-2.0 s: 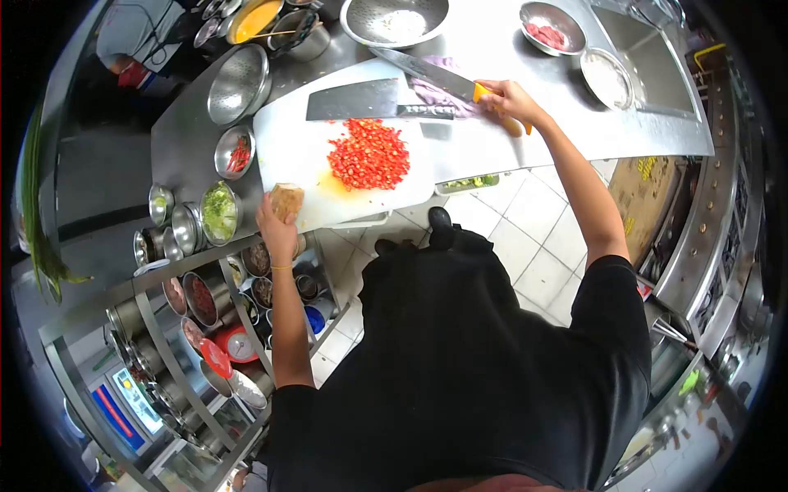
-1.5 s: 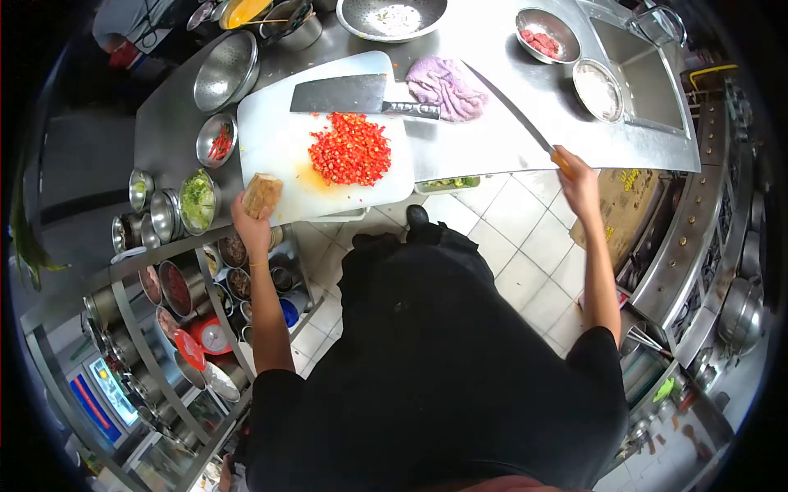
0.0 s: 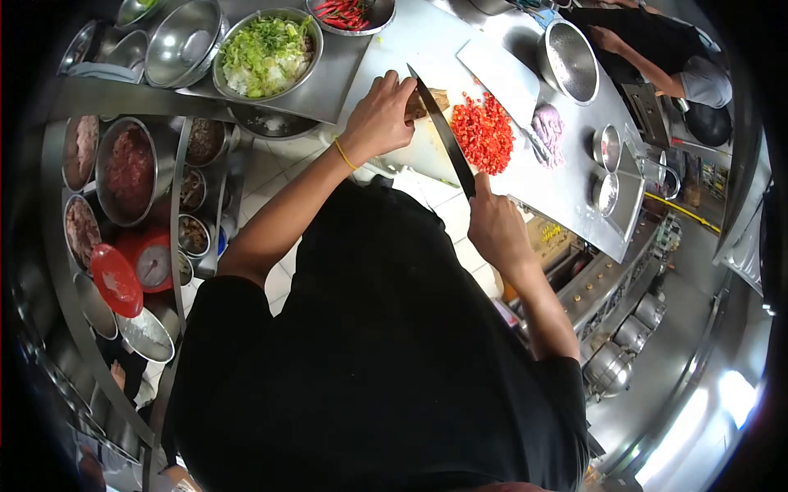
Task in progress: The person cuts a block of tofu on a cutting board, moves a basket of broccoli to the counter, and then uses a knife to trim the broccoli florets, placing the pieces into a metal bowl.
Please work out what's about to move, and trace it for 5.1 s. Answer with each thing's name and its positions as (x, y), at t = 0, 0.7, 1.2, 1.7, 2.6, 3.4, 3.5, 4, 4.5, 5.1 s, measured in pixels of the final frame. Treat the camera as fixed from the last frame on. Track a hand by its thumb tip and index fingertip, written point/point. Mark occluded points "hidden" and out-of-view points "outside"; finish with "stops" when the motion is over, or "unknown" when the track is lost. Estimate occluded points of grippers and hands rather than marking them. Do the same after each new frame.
brown tofu block: (425, 103) (424, 104) (420, 105) (424, 102) (417, 106) (426, 105) (428, 104) (430, 104) (420, 95) (315, 200)
long knife with yellow handle: (453, 148) (416, 115) (445, 138) (440, 152) (459, 135) (464, 145) (458, 140) (429, 128) (547, 146) (537, 113)
left hand: (407, 115)/(411, 84) (406, 116)/(412, 89) (403, 117)/(402, 87) (404, 113)/(401, 86) (411, 120)/(414, 90) (432, 107)/(440, 91) (432, 108)/(440, 92) (435, 111)/(452, 98) (430, 106)/(440, 80) (303, 197)/(290, 176)
right hand: (484, 207)/(485, 189) (424, 146)/(431, 135) (464, 182)/(472, 167) (460, 195)/(467, 179) (470, 172)/(478, 154) (483, 176)/(483, 160) (475, 168)/(475, 153) (445, 149)/(444, 140) (559, 190)/(562, 176) (444, 33)/(446, 25)

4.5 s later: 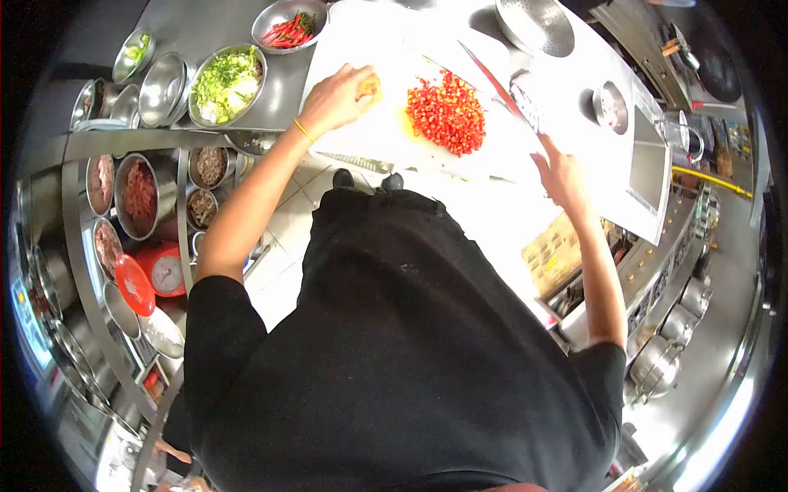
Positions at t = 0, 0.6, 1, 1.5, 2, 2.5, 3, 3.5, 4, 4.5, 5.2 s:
brown tofu block: (367, 89) (281, 205) (208, 197) (197, 145) (567, 160) hidden hidden hidden (634, 146) stops
long knife with yellow handle: (515, 108) (497, 76) (486, 59) (473, 41) stops
small steel bowl: (162, 89) (162, 89) (183, 85) (214, 95) (573, 167) hidden hidden hidden (636, 148) stops
white basket of broccoli: hidden (452, 168) (452, 168) (452, 168) (452, 168) (452, 168) (453, 163) (456, 187) (531, 315) (565, 175) (588, 170)
left hand: (369, 94)/(373, 67) (267, 200)/(260, 184) (193, 202)/(180, 191) (183, 143)/(171, 113) (503, 157)/(521, 133) (444, 232)/(445, 221) (311, 259)/(305, 261) (305, 240)/(303, 239) (495, 241)/(496, 233) (556, 179)/(552, 164) (503, 196)/(501, 189)
right hand: (535, 153)/(538, 137) (360, 24)/(361, 16) (180, 44)/(189, 30) (258, 93)/(258, 86) (579, 194)/(575, 191) (600, 217)/(598, 213) (458, 178)/(455, 178) (466, 222)/(465, 218) (549, 376)/(553, 364) (614, 231)/(608, 222) (650, 167)/(652, 157)

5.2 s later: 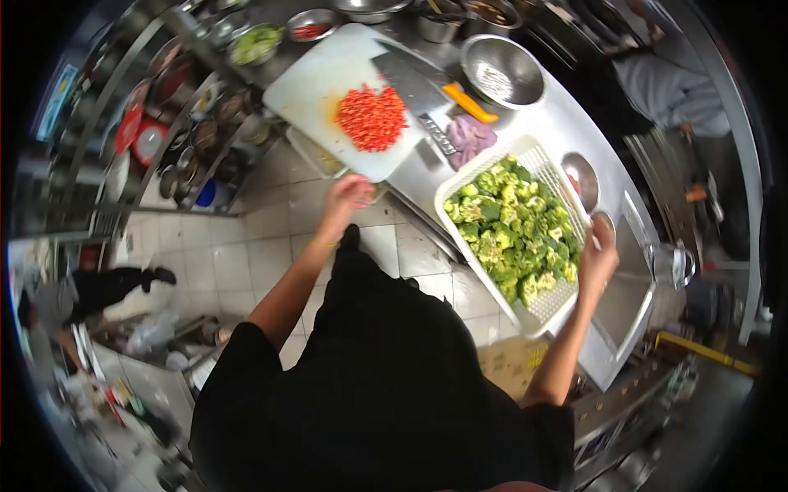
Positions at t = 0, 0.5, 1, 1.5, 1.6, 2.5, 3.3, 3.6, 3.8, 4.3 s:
long knife with yellow handle: (438, 84) (438, 84) (438, 84) (438, 84) (438, 84) (442, 83) (572, 267) (584, 334) (590, 298) (565, 247)
perforated steel colander: (502, 71) (504, 69) (498, 51) (498, 59) (501, 59) (490, 64) stops
left hand: (369, 181)/(374, 178) (288, 163)/(294, 158) (289, 166)/(293, 159) (300, 203)/(302, 195) (301, 205)/(303, 196) (274, 137)/(279, 133) (511, 253)/(524, 248) (543, 280)/(542, 276) (545, 284)/(550, 270) (252, 63)/(255, 62)
right hand: (591, 228)/(596, 216) (542, 87)/(545, 93) (518, 49)/(518, 50) (532, 52)/(530, 56) (536, 56)/(532, 54) (453, 114)/(449, 84) (561, 303)/(586, 283) (568, 352)/(580, 344) (571, 339)/(583, 329) (557, 296)/(571, 282)

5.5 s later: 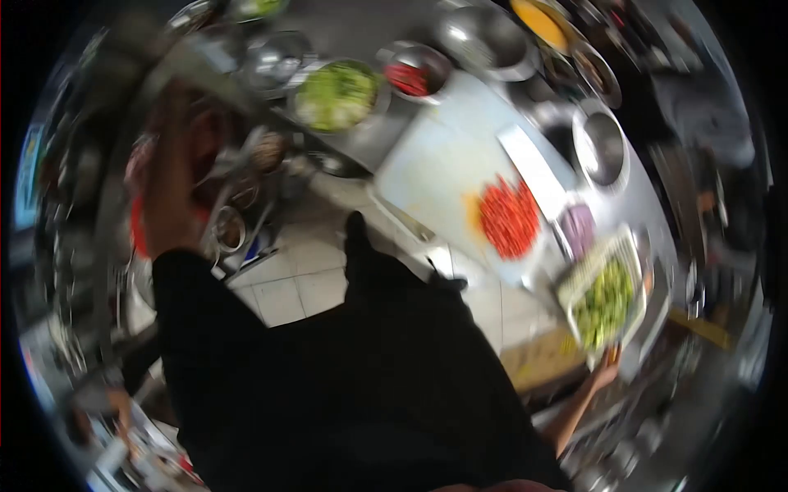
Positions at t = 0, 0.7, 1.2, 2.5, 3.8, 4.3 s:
long knife with yellow handle: (614, 348) (615, 317) stops
shiny steel bowl: hidden (200, 321) (452, 358) (415, 342) (386, 413) (364, 429)
left hand: (185, 91)/(182, 77) (194, 317)/(191, 302) (451, 366)/(445, 364) (417, 353)/(414, 355) (404, 423)/(402, 424) (376, 437)/(374, 440)
right hand: (608, 345)/(619, 340) (612, 349)/(614, 344) (495, 333)/(497, 320) (483, 345)/(490, 344) (433, 374)/(428, 363) (472, 337)/(471, 331)

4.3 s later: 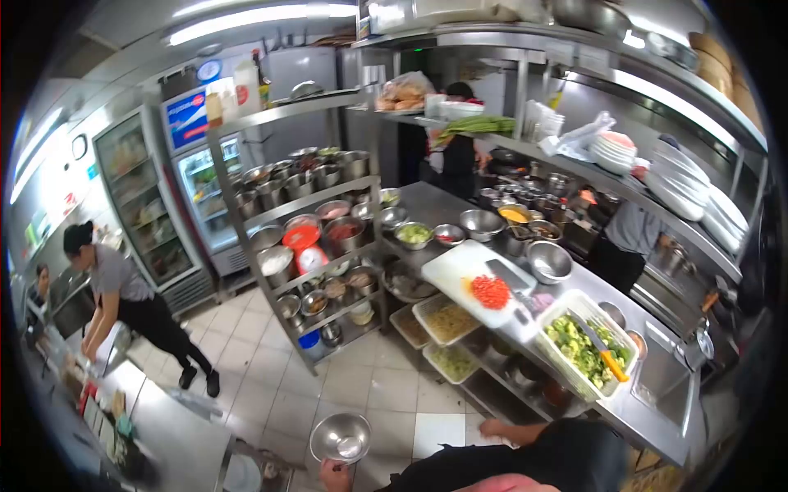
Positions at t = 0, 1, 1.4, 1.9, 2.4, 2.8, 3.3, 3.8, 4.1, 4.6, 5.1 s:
long knife with yellow handle: (596, 343) (596, 343) (596, 343) (596, 343) (609, 346) (657, 363) (630, 342) (615, 341) (624, 352) (639, 350) (645, 346)
shiny steel bowl: (340, 439) (447, 392) (467, 357) (520, 332) (562, 313) (568, 319) stops
broccoli floret: hidden hidden hidden (624, 352) (624, 352) (626, 351) (608, 346) (602, 346) (565, 315) (570, 322) (570, 322)
left hand: (344, 462)/(340, 463) (435, 411)/(434, 406) (450, 370)/(449, 367) (498, 336)/(502, 332) (557, 329)/(562, 323) (626, 350)/(634, 343) (619, 324)/(623, 327) (612, 328)/(611, 327) (581, 319)/(577, 308) (612, 333)/(614, 328) (610, 329)/(611, 323)
right hand: (475, 432)/(474, 431) (513, 433)/(512, 432) (660, 219)/(677, 182) (669, 287)/(673, 269) (622, 369)/(622, 348) (651, 393)/(654, 377) (640, 366)/(644, 355) (632, 357)/(630, 347) (640, 369)/(633, 368) (649, 370)/(640, 375) (650, 362)/(640, 365)

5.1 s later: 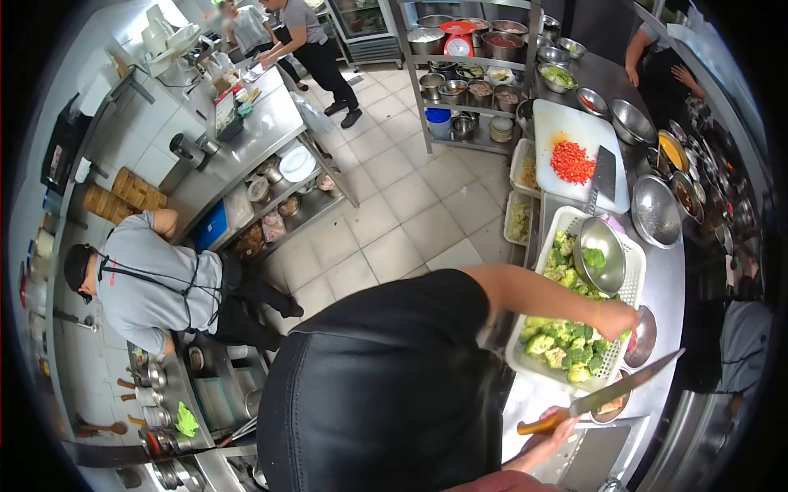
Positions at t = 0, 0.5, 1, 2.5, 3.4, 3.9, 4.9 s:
long knife with yellow handle: (600, 396) (606, 363) (570, 308) (595, 331) (585, 320) (595, 342) (597, 412)
broccoli floret: (623, 332) (565, 285) (576, 284) (598, 274) stops
broccoli floret: hidden hidden hidden hidden hidden (593, 300) (602, 279)
left hand: (615, 329)/(624, 327) (564, 283)/(573, 284) (576, 277)/(589, 277) (596, 308)/(604, 309) (590, 297)/(594, 305) (593, 295)/(600, 289) (610, 336)/(615, 346)
right hand: (574, 414)/(572, 402) (587, 384)/(603, 373) (556, 349)/(581, 340) (575, 367)/(594, 361) (569, 360)/(593, 351) (573, 383)/(581, 374) (566, 434)/(565, 423)

